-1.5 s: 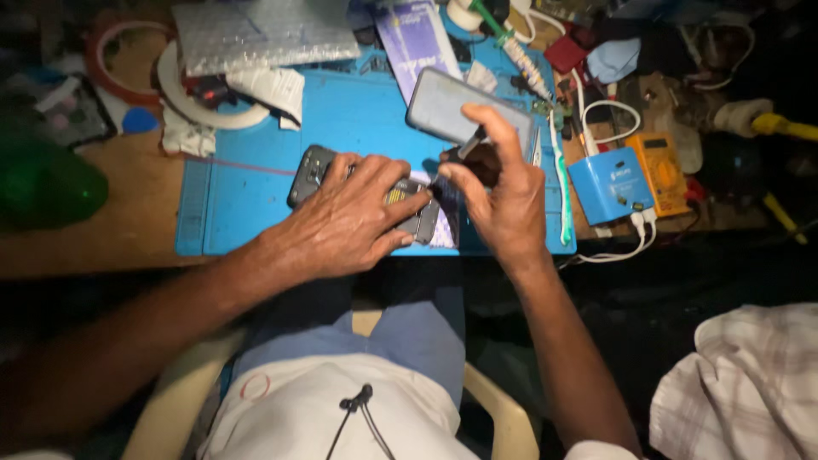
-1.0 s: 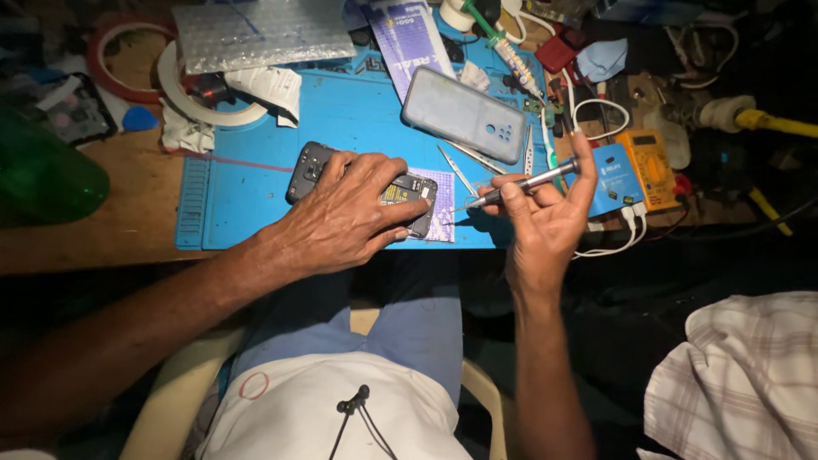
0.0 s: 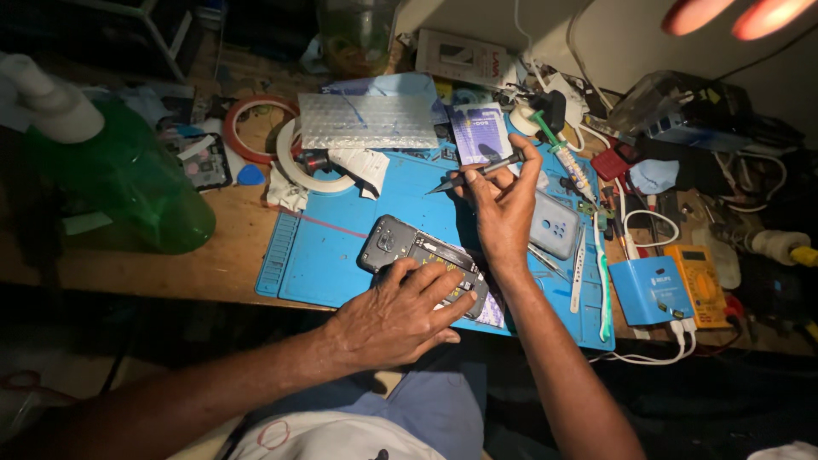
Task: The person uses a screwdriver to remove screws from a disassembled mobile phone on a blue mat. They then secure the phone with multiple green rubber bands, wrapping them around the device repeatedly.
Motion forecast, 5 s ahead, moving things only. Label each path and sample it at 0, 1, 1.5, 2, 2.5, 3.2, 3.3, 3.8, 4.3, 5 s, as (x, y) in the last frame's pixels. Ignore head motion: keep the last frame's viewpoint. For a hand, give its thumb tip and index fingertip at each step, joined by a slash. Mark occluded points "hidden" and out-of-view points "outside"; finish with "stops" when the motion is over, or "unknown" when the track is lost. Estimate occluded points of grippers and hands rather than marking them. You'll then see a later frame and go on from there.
silver precision screwdriver: (476, 174) (544, 291) (531, 303) (530, 305) (529, 301) (531, 302) (525, 305) (513, 293) (503, 291) (485, 293)
left hand: (453, 344)/(471, 294) (441, 322)/(466, 302) (436, 312)/(457, 287) (443, 313)/(467, 289) (443, 314)/(468, 289) (446, 314)/(468, 290) (446, 314)/(468, 291) (446, 312)/(470, 288) (443, 310)/(471, 287) (438, 303)/(467, 282)
right hand: (471, 173)/(511, 138) (541, 288)/(600, 265) (523, 303)/(581, 278) (522, 304)/(579, 277) (523, 297)/(575, 273) (521, 300)/(579, 275) (512, 305)/(564, 282) (497, 299)/(537, 268) (489, 297)/(508, 264) (479, 303)/(483, 264)

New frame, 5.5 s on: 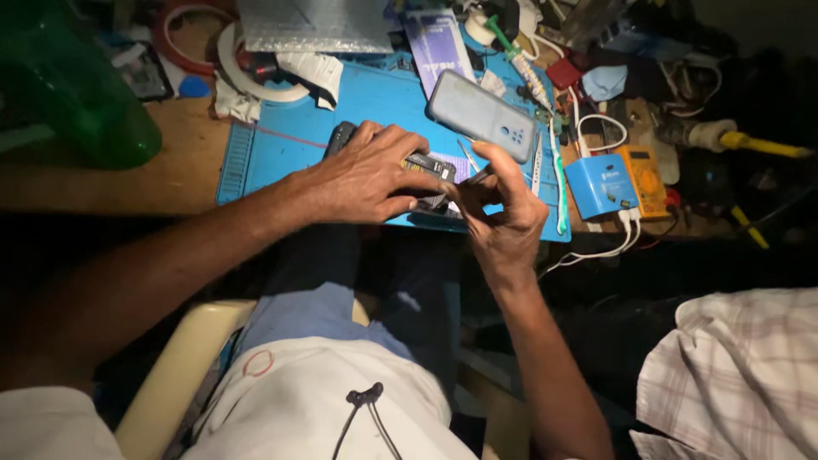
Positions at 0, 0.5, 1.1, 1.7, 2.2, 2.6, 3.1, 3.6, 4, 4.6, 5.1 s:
silver precision screwdriver: (465, 187) (465, 185) (464, 189) (557, 183) (520, 162) (455, 108) (433, 102) (509, 170) (501, 178) stops
left hand: (411, 214)/(442, 194) (411, 214)/(435, 192) (407, 213)/(433, 190) (412, 220)/(438, 157) (406, 232)/(427, 174) (411, 246)/(423, 174) unknown
right hand: (452, 191)/(483, 142) (445, 187)/(478, 142) (460, 205)/(474, 152) (563, 176)/(630, 158) (520, 158)/(581, 131) (456, 100)/(492, 58) (430, 97)/(460, 56) (512, 159)/(557, 134) (502, 171)/(543, 148) stops

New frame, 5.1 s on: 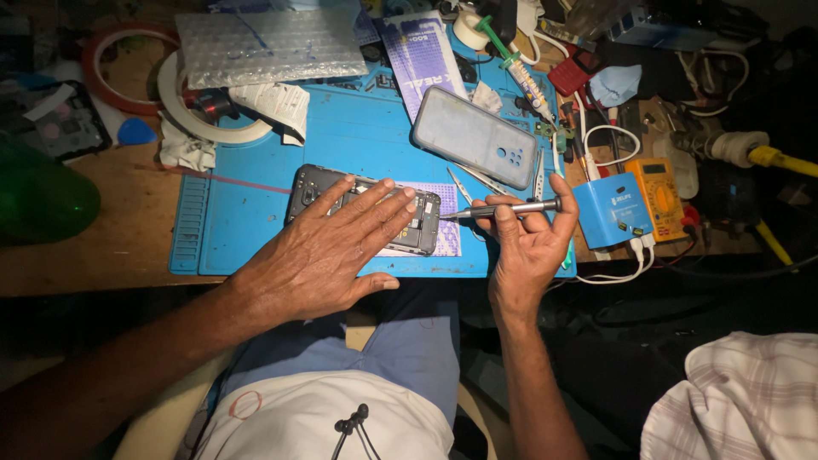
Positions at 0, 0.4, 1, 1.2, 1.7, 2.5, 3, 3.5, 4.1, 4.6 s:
silver precision screwdriver: (500, 210) (475, 206) (470, 193) (470, 191) (511, 198) (433, 141) (451, 144) (495, 177) (496, 199) (496, 201)
left hand: (396, 290)/(408, 207) (396, 289)/(408, 207) (397, 290)/(411, 209) (397, 287)/(411, 207) (395, 289)/(410, 208) (332, 257)/(314, 176) (331, 261)/(312, 179) (330, 253)/(310, 172) stops
right hand: (501, 207)/(550, 176) (475, 213)/(500, 167) (445, 197)/(482, 143) (451, 189)/(489, 138) (501, 196)/(570, 149) (429, 138)/(473, 77) (445, 142)/(495, 86) (494, 168)/(554, 125) (497, 195)/(547, 161) (495, 195)/(545, 161)

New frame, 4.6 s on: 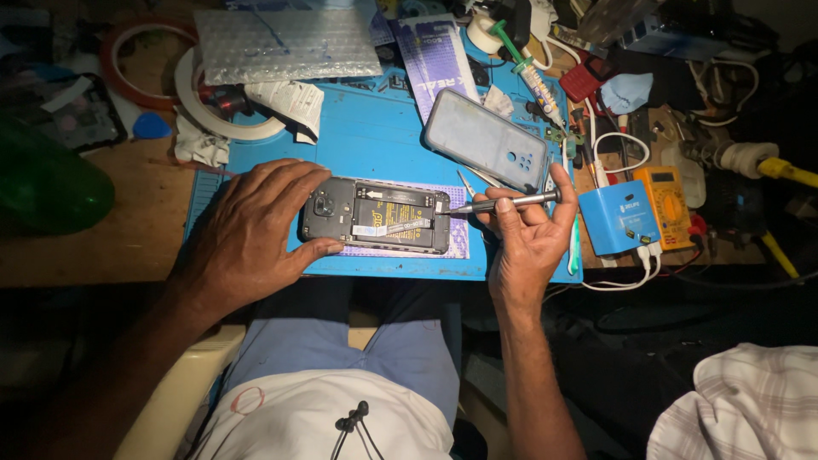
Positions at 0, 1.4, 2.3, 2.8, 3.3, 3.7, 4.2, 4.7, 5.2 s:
black mobile phone with back cover removed: (376, 216) (377, 217) (377, 217) (376, 215) (377, 219) (377, 214) (377, 216) (377, 216) (396, 222)
silver precision screwdriver: (504, 204) (469, 194) (472, 195) (472, 193) (463, 199) (472, 191) (470, 192) (541, 225) (497, 233)
left hand: (337, 252)/(320, 171) (335, 252)/(322, 172) (334, 252)/(321, 173) (334, 251)/(319, 169) (336, 249)/(320, 168) (336, 250)/(324, 171) (336, 248)/(323, 168) (330, 254)/(328, 167) (344, 224)/(352, 164)
right hand: (503, 199)/(553, 167) (457, 208)/(461, 154) (457, 202)/(469, 154) (457, 209)/(469, 153) (448, 207)/(457, 142) (453, 197)/(483, 145) (472, 208)/(471, 151) (528, 209)/(544, 173) (460, 218)/(456, 219)

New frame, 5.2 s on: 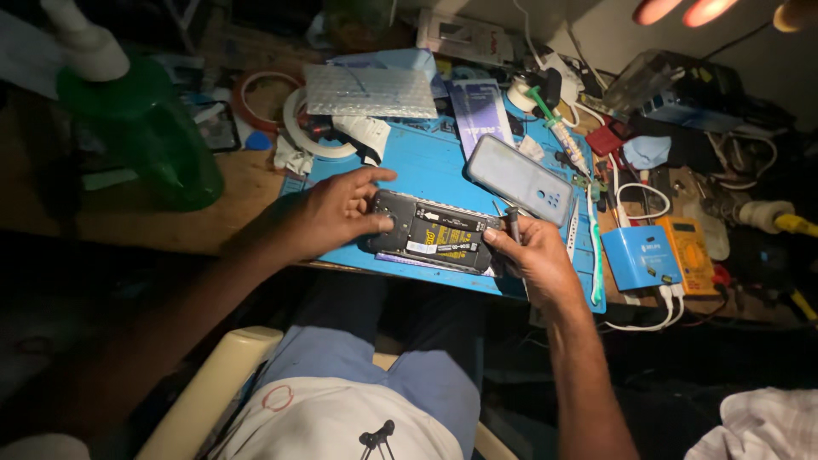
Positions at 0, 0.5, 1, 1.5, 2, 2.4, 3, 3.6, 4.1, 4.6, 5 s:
black mobile phone with back cover removed: (431, 233) (434, 224) (466, 182) (420, 196) (418, 189) (383, 184) (427, 202) (457, 216) (485, 228) (386, 184) (392, 174)
silver precision screwdriver: (518, 245) (521, 250) (542, 236) (454, 289) (496, 258) (535, 229) stops
left hand: (388, 228)/(399, 181) (395, 186)/(396, 180) (431, 211)/(423, 169) (410, 189)/(415, 165) (389, 169)/(408, 167) (386, 171)/(438, 164) (397, 168)/(408, 160) (459, 174)/(463, 157) (408, 145)/(410, 107) (373, 179)/(380, 168) (396, 194)/(400, 175)
right hand: (486, 234)/(482, 236) (495, 231)/(491, 231) (514, 212)/(505, 211) (428, 279)/(443, 242) (488, 218)/(491, 192) (351, 298)/(373, 231) (448, 243)/(458, 213) (477, 227)/(484, 207) (503, 225)/(502, 203) outside outside

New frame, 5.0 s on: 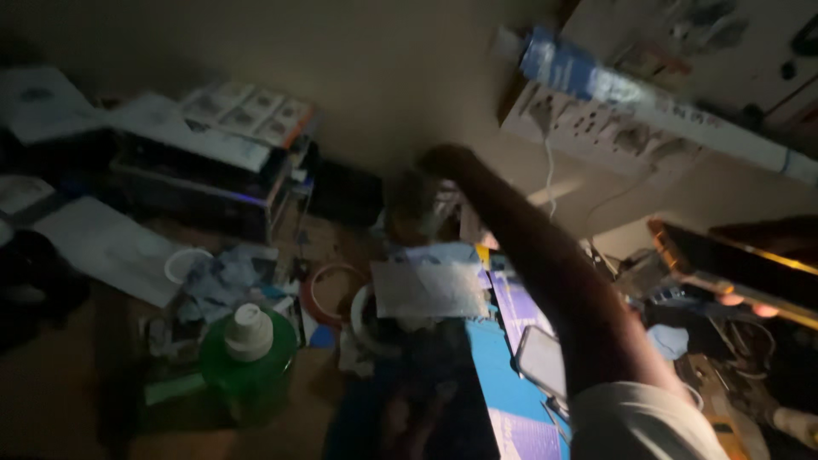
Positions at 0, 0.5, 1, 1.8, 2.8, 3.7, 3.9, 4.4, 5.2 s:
black mobile phone with back cover removed: (432, 377) (425, 376) (409, 379) (458, 390) (445, 380) (481, 422) (476, 420) (484, 428) (483, 424)
bunch of green rubber bands: hidden (451, 160) (489, 384) (493, 392) (482, 395) hidden hidden hidden (535, 450)
left hand: (436, 400)/(439, 377) (405, 378)/(408, 358) (399, 365)/(403, 353) (460, 367)/(464, 355) (448, 360)/(449, 348) (503, 354)/(494, 364) (504, 359)/(492, 356) (494, 381)/(496, 373) (496, 377)/(497, 365)
right hand: (429, 166)/(424, 164) (446, 173)/(454, 169) (508, 389)/(500, 369) (507, 395)/(515, 388) (485, 395)/(482, 378) (520, 408)/(529, 397) (509, 406)/(514, 394) (511, 411)/(513, 397) (532, 395)/(536, 387)

